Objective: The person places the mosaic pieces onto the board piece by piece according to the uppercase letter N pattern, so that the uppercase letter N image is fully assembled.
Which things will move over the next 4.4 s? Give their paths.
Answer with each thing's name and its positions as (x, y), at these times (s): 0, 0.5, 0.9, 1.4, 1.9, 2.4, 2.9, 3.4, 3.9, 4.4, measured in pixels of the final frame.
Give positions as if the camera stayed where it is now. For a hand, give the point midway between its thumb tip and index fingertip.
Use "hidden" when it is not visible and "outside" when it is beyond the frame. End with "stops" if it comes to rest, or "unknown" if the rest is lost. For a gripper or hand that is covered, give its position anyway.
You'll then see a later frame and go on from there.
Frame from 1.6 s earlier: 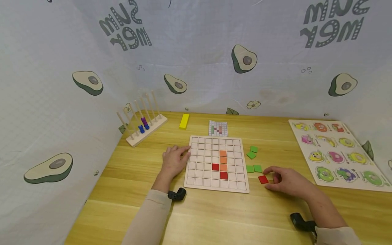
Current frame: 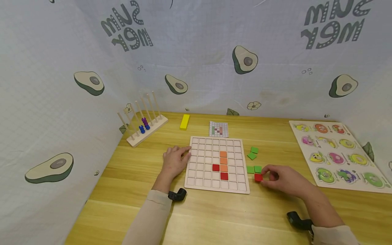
red square tile: (258, 178) (245, 173) (235, 170) (222, 165) (212, 160) (209, 159) stops
right hand: (269, 181) (256, 177) (246, 174) (232, 169) (222, 163) (218, 161) (218, 161) (230, 160) (250, 163) (264, 170)

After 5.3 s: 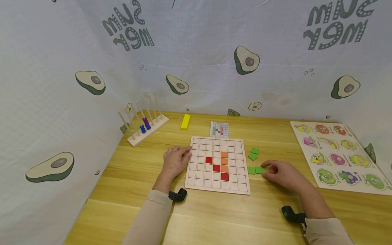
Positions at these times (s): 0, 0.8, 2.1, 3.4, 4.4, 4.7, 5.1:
green square tile: (259, 170) (258, 169) (225, 158) (202, 153) stops
right hand: (270, 172) (269, 171) (235, 160) (212, 153) (224, 154) (238, 156) (250, 158)

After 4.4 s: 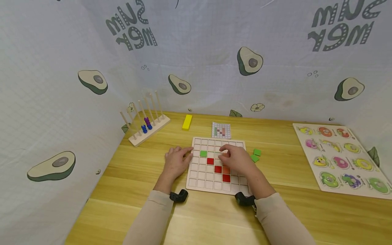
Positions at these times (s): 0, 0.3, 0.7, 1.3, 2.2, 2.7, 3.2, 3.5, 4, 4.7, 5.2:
green square tile: (255, 159) (255, 159) (255, 159) (254, 158) (255, 158) (255, 158) (255, 158) (252, 156) (239, 157) (217, 160) (205, 161)
right hand: (226, 155) (240, 158) (252, 160) (265, 160) (266, 162) (266, 162) (267, 161) (263, 159) (250, 160) (227, 163) (215, 163)

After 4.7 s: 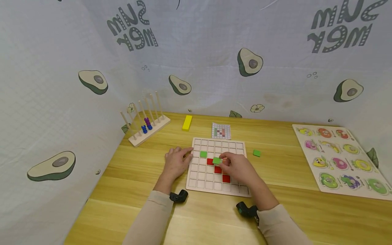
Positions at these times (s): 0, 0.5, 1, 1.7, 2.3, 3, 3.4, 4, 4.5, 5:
green square tile: (217, 161) (205, 162) stops
right hand: (227, 164) (215, 163) (213, 163) (212, 162) (230, 159) (257, 155) (266, 155) stops

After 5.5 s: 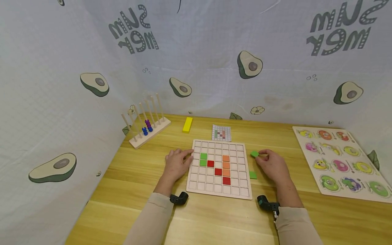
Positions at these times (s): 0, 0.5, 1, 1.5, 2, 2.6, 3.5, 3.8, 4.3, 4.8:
green square tile: (254, 154) (244, 152) (232, 155) (224, 158) (212, 165) (203, 169) stops
right hand: (266, 157) (255, 154) (243, 158) (233, 162) (221, 168) (213, 172) (215, 170) (224, 169) (241, 169) (256, 169)

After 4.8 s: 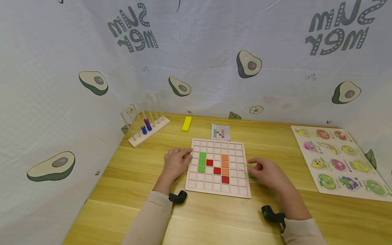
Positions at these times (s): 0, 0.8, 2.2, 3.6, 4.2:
green square tile: (251, 175) (252, 174) (241, 170) (202, 176) (201, 176)
right hand: (255, 168) (262, 175) (250, 173) (211, 179) (210, 179)

